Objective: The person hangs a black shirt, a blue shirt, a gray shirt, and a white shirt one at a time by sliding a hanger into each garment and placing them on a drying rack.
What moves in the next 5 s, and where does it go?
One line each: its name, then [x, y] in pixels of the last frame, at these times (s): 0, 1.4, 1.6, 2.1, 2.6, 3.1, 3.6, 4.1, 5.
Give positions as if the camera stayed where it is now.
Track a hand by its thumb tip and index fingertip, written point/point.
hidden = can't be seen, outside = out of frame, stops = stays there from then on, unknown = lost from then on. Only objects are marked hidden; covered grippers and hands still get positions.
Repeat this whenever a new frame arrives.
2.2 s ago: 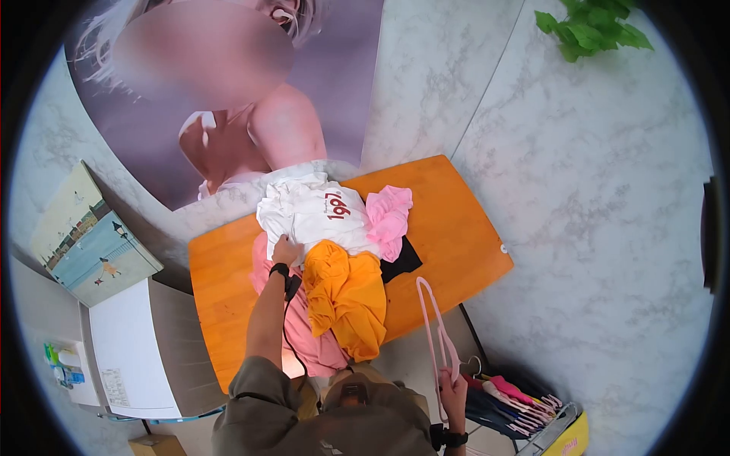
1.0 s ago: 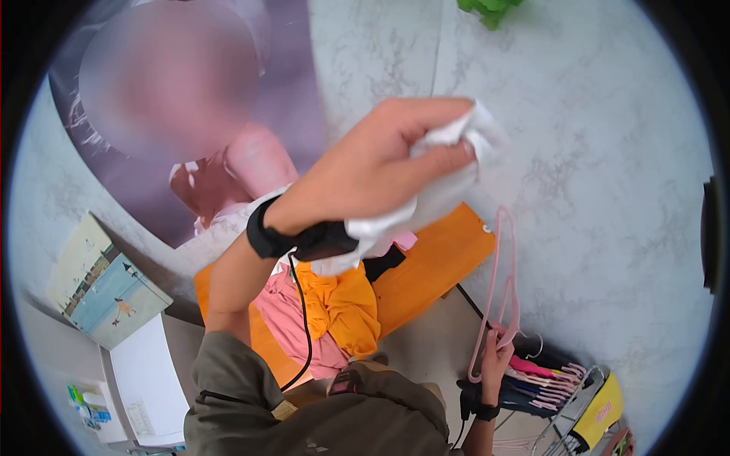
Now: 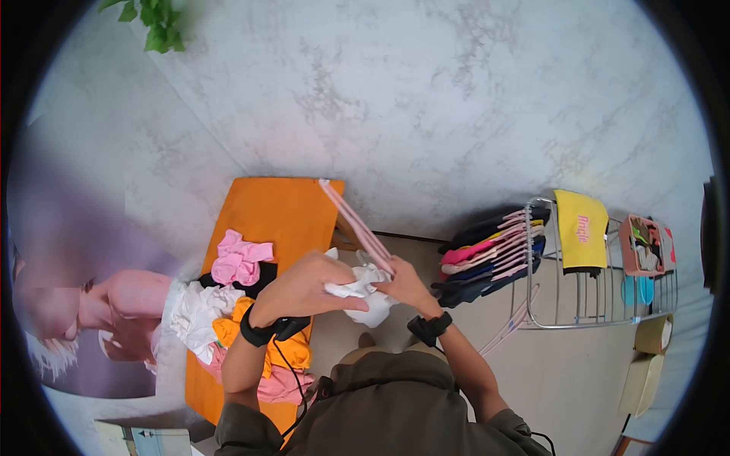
white T-shirt with red 1997 print: [367, 294] [388, 267] [389, 275] [373, 285] [366, 280] [359, 292] [319, 296] [323, 291] [343, 304]
pink hanger with metal hook: [365, 235] [434, 217] [433, 218] [429, 228] [437, 235] [415, 254] [381, 299] [375, 297] [369, 290]
left hand: [364, 308]/[339, 293] [338, 258]/[339, 252] [344, 264]/[340, 257] [318, 267]/[318, 257] [298, 264]/[302, 256] [310, 270]/[313, 262] [310, 267]/[310, 262] [316, 272]/[317, 266] [333, 279]/[338, 276]
right hand: [373, 285]/[375, 267] [438, 262]/[427, 259] [437, 262]/[426, 260] [435, 267]/[425, 260] [437, 273]/[436, 267] [419, 291]/[419, 285] [419, 325]/[424, 329] [402, 321]/[411, 323] [402, 305]/[414, 307]

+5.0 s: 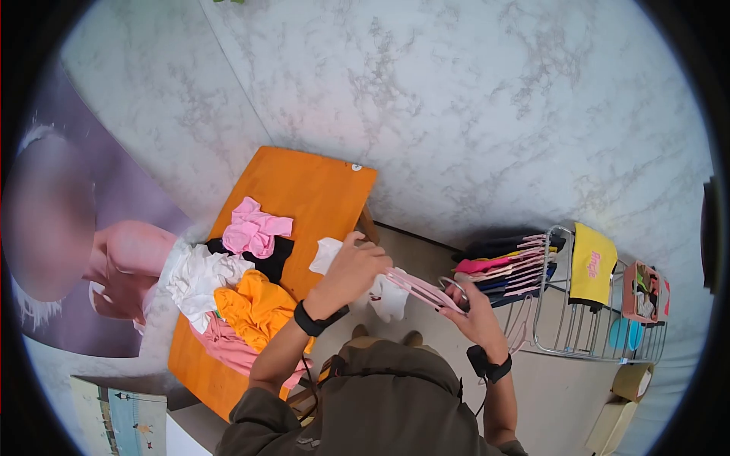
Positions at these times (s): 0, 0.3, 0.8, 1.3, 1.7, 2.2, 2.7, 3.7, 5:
white T-shirt with red 1997 print: [383, 296] [354, 269] [342, 288] [345, 302] [350, 276] [359, 278] [352, 292] [377, 286] [383, 288]
pink hanger with metal hook: [413, 286] [385, 244] [377, 277] [361, 260] [363, 244] [337, 242] [329, 241] [365, 241] [378, 262]
left hand: [376, 269]/[382, 267] [338, 237]/[338, 234] [328, 264]/[330, 259] [310, 261]/[312, 253] [310, 255]/[311, 246] [297, 260]/[295, 254] [293, 259]/[291, 254] [318, 273]/[316, 271] [328, 269]/[328, 264]
right hand: [443, 306]/[452, 310] [418, 334]/[419, 331] [363, 280]/[347, 264] [381, 310]/[380, 292] [405, 288]/[408, 283] [422, 271]/[426, 267] [417, 298]/[432, 294] [487, 236]/[493, 240] [445, 275]/[447, 250]

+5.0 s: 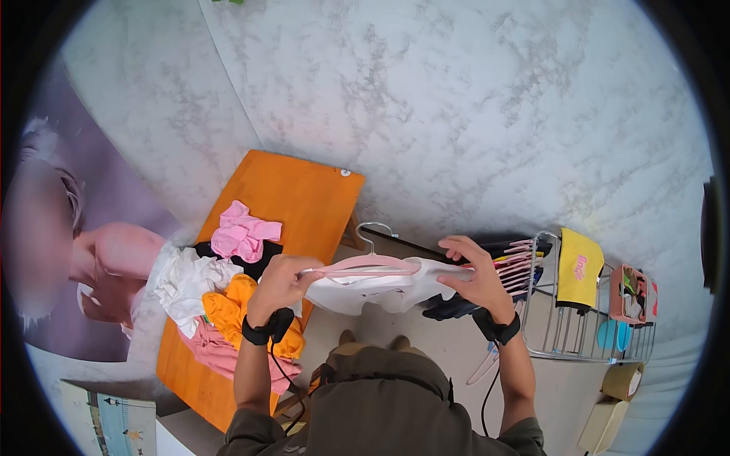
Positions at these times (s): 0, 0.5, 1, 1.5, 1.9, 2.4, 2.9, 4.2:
white T-shirt with red 1997 print: [376, 292] [379, 291] [389, 282] [384, 286] [385, 296] [387, 295] [382, 291] [400, 317]
pink hanger with metal hook: [372, 267] [384, 269] [413, 244] [409, 259] [402, 274] [413, 262] [405, 266] [418, 296]
left hand: [322, 273]/[321, 268] [326, 271]/[327, 258] [303, 250]/[288, 241] [267, 234]/[268, 234] [269, 227]/[267, 229] [297, 256]/[296, 255] [277, 242]/[280, 238] [344, 304]/[342, 303]
right hand: [437, 278]/[440, 254] [445, 280]/[449, 275] [469, 278]/[468, 271] [466, 285]/[466, 278] [462, 291]/[461, 284] [467, 289]/[467, 279] [464, 290]/[463, 285] [479, 296]/[476, 285]

